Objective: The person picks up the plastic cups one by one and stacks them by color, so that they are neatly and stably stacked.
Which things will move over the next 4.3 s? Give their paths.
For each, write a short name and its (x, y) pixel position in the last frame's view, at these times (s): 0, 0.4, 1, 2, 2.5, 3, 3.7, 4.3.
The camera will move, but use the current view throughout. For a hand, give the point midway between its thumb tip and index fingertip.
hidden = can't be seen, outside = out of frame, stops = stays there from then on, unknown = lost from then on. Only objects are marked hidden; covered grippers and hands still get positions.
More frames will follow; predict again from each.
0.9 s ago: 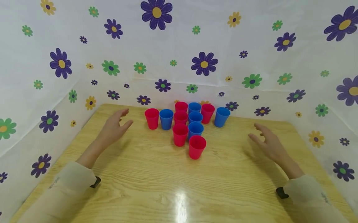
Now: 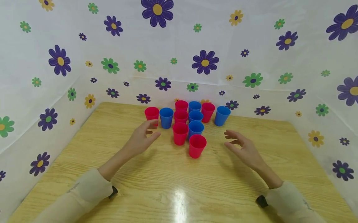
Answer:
red plastic cup: (197, 146) (197, 146) (197, 146) (197, 146) (207, 147) (221, 148) (232, 148) (231, 147)
red plastic cup: (180, 134) (180, 134) (180, 134) (180, 134) (180, 135) (180, 137) (190, 125) (215, 116)
left hand: (162, 127) (170, 126) (178, 128) (182, 128) (182, 129) (182, 131) (192, 119) (215, 110)
right hand: (225, 136) (213, 139) (205, 140) (198, 141) (209, 143) (223, 143) (232, 143) (230, 143)

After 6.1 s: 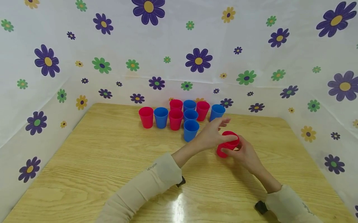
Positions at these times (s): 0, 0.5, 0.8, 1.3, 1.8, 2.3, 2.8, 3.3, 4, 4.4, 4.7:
red plastic cup: (202, 111) (202, 111) (202, 111) (202, 111) (203, 110) (204, 110) (205, 103) (206, 104) (217, 113) (226, 118) (234, 122)
left hand: (233, 127) (225, 118) (212, 105) (206, 104) (205, 105) (206, 105) (208, 98) (208, 98) (219, 105) (228, 109) (236, 114)

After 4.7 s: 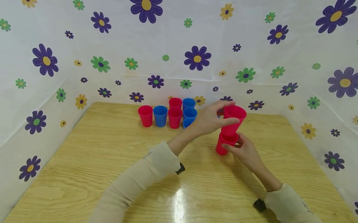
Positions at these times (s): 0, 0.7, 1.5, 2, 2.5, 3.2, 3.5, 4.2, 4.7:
red plastic cup: (233, 120) (233, 128) (230, 134) stops
left hand: (235, 112) (236, 120) (233, 124) (226, 121) (211, 117) (185, 111) (168, 107) (140, 102) (145, 108)

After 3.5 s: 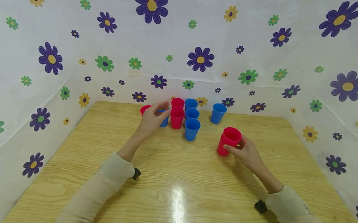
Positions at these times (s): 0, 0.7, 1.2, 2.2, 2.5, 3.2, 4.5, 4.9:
red plastic cup: (144, 110) (144, 110) (148, 115) (145, 118) (147, 121) (171, 131) (204, 129) (212, 119)
left hand: (171, 107) (143, 101) (147, 108) (149, 112) (151, 115) (175, 126) (206, 123) (215, 111)

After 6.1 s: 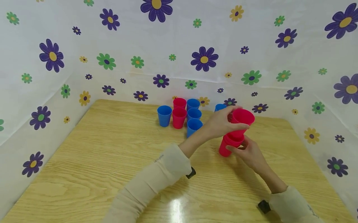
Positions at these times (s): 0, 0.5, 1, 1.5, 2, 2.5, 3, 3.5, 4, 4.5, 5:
red plastic cup: (241, 123) (240, 127) (236, 134) stops
left hand: (243, 116) (242, 123) (238, 121) (222, 114) (201, 106) (182, 103) (179, 106) (181, 112) (181, 113) (181, 112) (181, 108)

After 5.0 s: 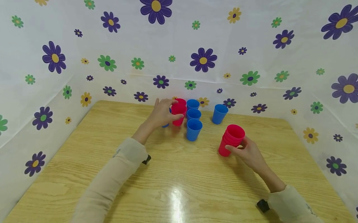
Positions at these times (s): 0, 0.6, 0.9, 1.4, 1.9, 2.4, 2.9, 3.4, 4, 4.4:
red plastic cup: (178, 115) (178, 117) (179, 125) (186, 137) (196, 141) (208, 132) (222, 123) (230, 119) (237, 118) (241, 122)
left hand: (181, 109) (180, 111) (182, 120) (189, 131) (199, 134) (211, 125) (224, 115) (232, 110) (239, 109) (243, 114)

